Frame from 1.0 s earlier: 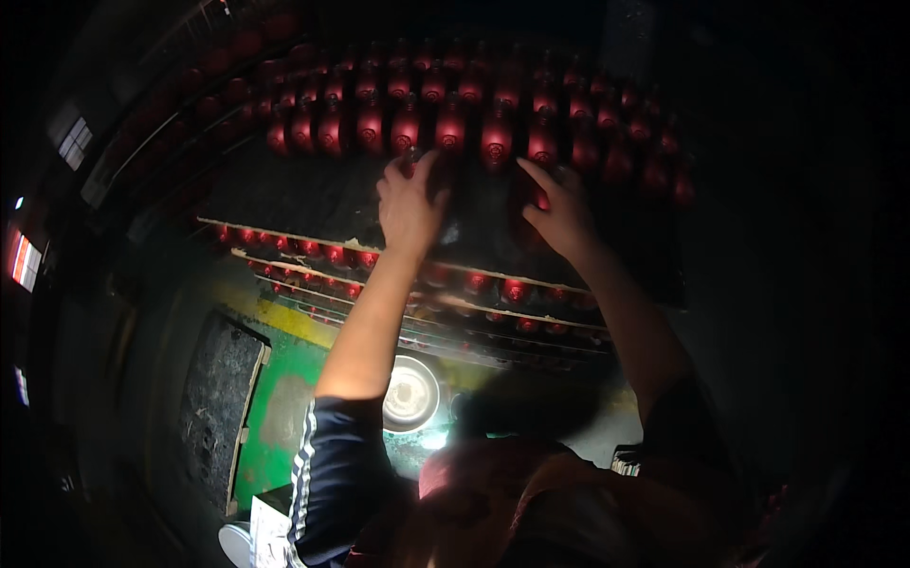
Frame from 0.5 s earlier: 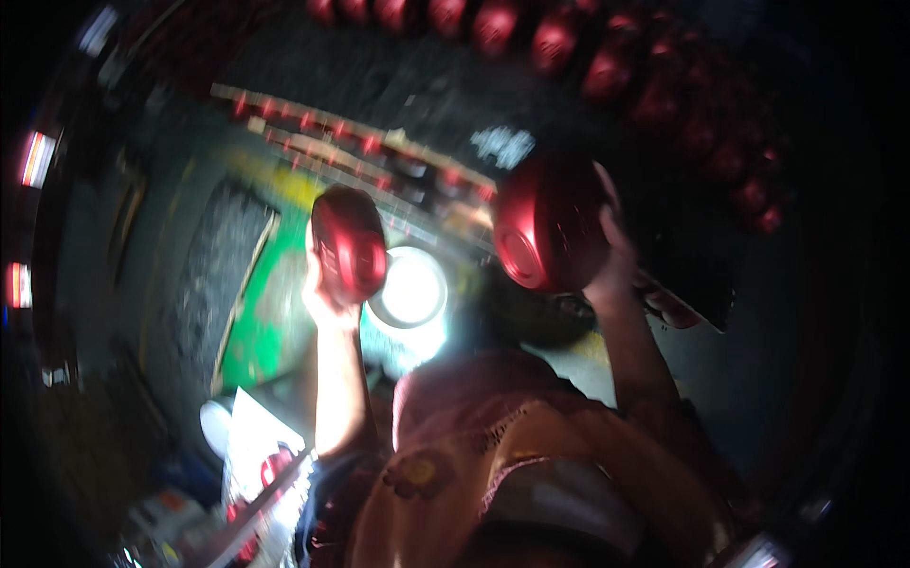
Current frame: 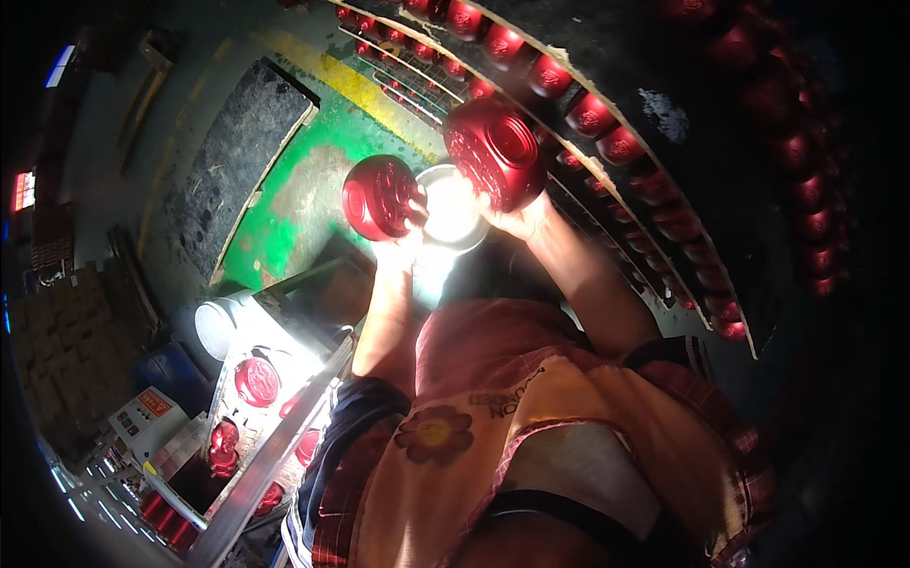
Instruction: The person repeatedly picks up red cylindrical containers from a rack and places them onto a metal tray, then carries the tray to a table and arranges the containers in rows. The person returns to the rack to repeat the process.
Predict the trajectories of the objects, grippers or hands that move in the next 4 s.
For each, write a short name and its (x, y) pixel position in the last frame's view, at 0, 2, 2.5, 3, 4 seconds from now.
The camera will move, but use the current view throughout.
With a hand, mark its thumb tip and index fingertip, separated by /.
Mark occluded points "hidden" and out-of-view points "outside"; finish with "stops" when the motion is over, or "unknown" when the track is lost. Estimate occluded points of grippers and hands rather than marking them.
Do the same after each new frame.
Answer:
flat oval red bottle: (381, 197) (303, 489) hidden hidden hidden
flat oval red bottle: (493, 152) (314, 473) hidden hidden hidden
flat oval red bottle: hidden hidden (754, 87) (753, 96) (408, 201)
flat oval red bottle: hidden hidden (824, 255) (815, 238) (507, 177)
left hand: (366, 201)/(401, 178) (314, 481)/(299, 481) (566, 293)/(580, 263) (771, 124)/(784, 97) (418, 213)/(448, 197)
right hand: (505, 136)/(469, 136) (344, 457)/(320, 462) (812, 241)/(832, 236) (805, 233)/(827, 222) (528, 167)/(494, 150)

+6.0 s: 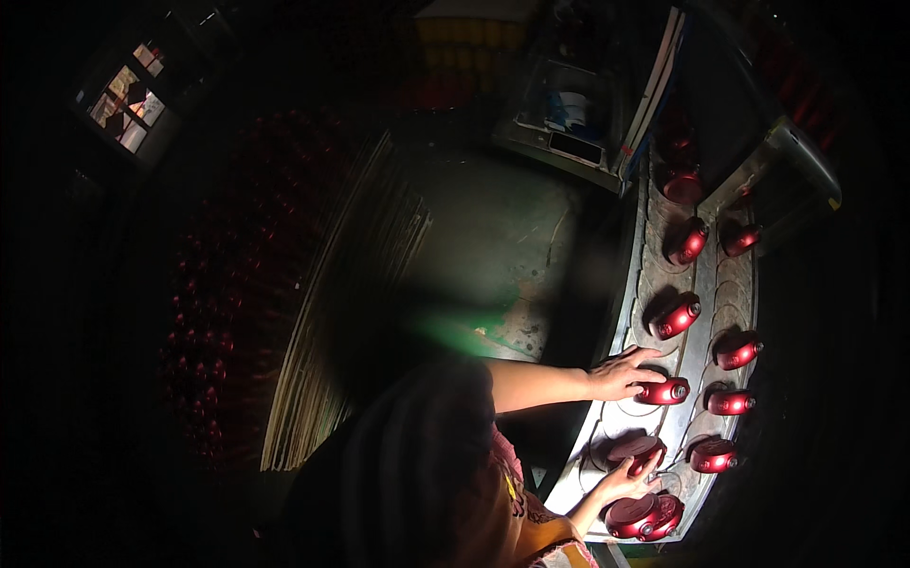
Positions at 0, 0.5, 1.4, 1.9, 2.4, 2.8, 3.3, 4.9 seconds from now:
flat oval red bottle: (661, 390) (614, 423) hidden hidden hidden hidden hidden hidden
flat oval red bottle: (636, 454) (579, 491) hidden hidden hidden hidden hidden hidden
pair of tall red cylindrical bottles: hidden hidden (297, 155) (297, 155) (300, 159) (318, 161) hidden (227, 45)
pair of tall red cylindrical bottles: hidden hidden (276, 114) (276, 114) (286, 114) (285, 94) (263, 45) (252, 15)
left hand: (636, 387)/(659, 376) (322, 313)/(315, 295) (276, 219)/(271, 212) (260, 252)/(257, 257) (321, 167)/(305, 180) (334, 183)/(327, 195) (229, 88)/(224, 91) (218, 52)/(219, 50)
right hand: (634, 458)/(662, 451) (547, 405)/(562, 392) (324, 95)/(318, 91) (313, 135)/(303, 140) (293, 142)/(284, 150) (304, 109)/(301, 115) (278, 59)/(275, 63) (254, 23)/(257, 23)

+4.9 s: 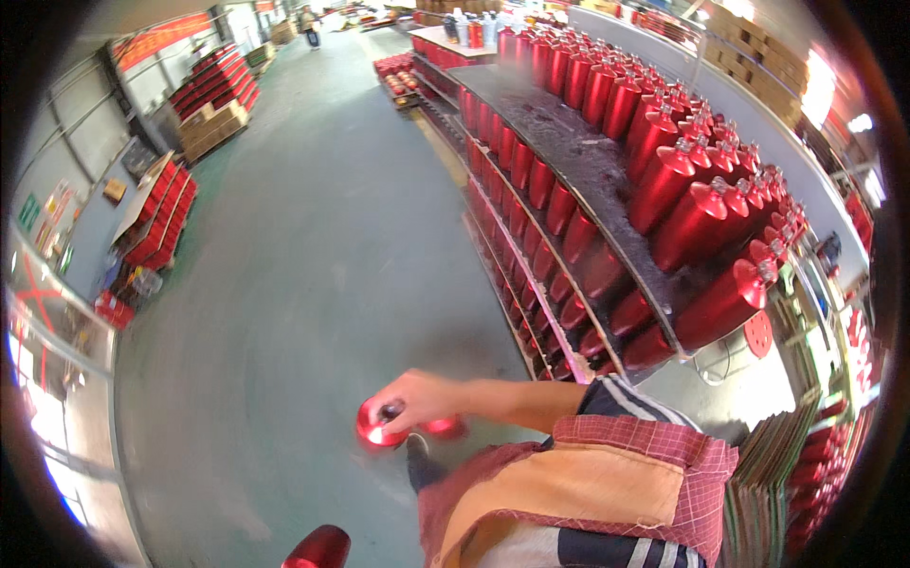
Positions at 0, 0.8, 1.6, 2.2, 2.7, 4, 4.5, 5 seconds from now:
pair of tall red cylindrical bottles: (316, 550) (368, 75) (488, 56) (496, 62) (497, 66) hidden hidden hidden
pair of tall red cylindrical bottles: (405, 425) (481, 80) (515, 70) (527, 74) (529, 81) hidden hidden hidden
left hand: outside (353, 64)/(354, 62) (504, 47)/(508, 49) (509, 33)/(513, 37) (481, 63)/(492, 48) (505, 253)/(510, 260) (633, 479)/(630, 484) (744, 488)/(743, 489)
right hand: (389, 433)/(379, 420) (493, 84)/(499, 78) (513, 50)/(521, 54) (536, 46)/(543, 49) (530, 82)/(564, 72) (525, 251)/(571, 262) (607, 560)/outside outside

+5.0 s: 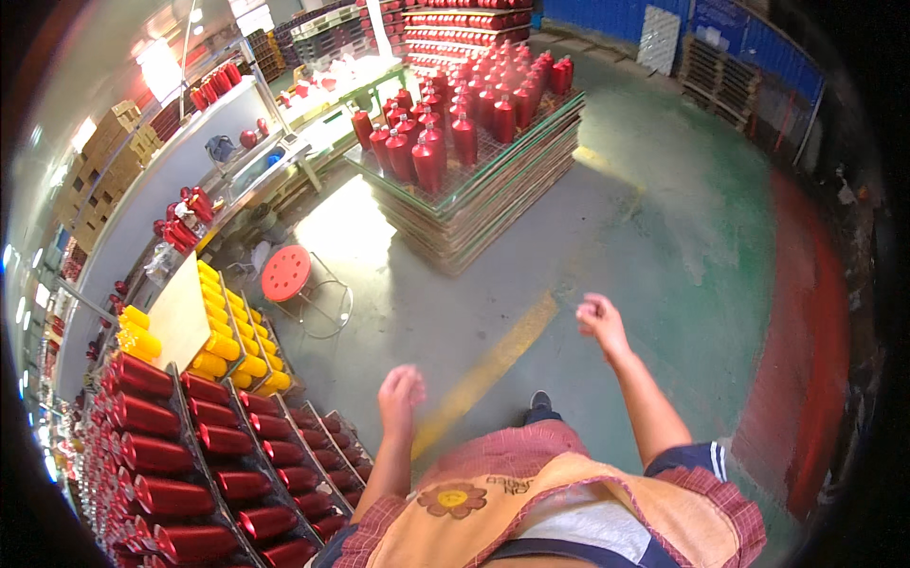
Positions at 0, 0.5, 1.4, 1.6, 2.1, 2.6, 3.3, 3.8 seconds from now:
pair of tall red cylindrical bottles: (429, 162) (429, 162) (444, 168) (450, 241) (547, 552) outside hidden hidden
pair of tall red cylindrical bottles: (464, 135) (464, 135) (463, 141) (476, 186) (504, 442) outside hidden hidden
left hand: (408, 373)/(411, 370) (423, 151)/(418, 147) (448, 167)/(443, 162) (460, 234)/(449, 227) (543, 562)/outside outside unknown
right hand: (576, 316)/(583, 300) (472, 138)/(479, 125) (455, 138)/(455, 134) (481, 179)/(476, 173) (510, 457)/(496, 460) outside unknown

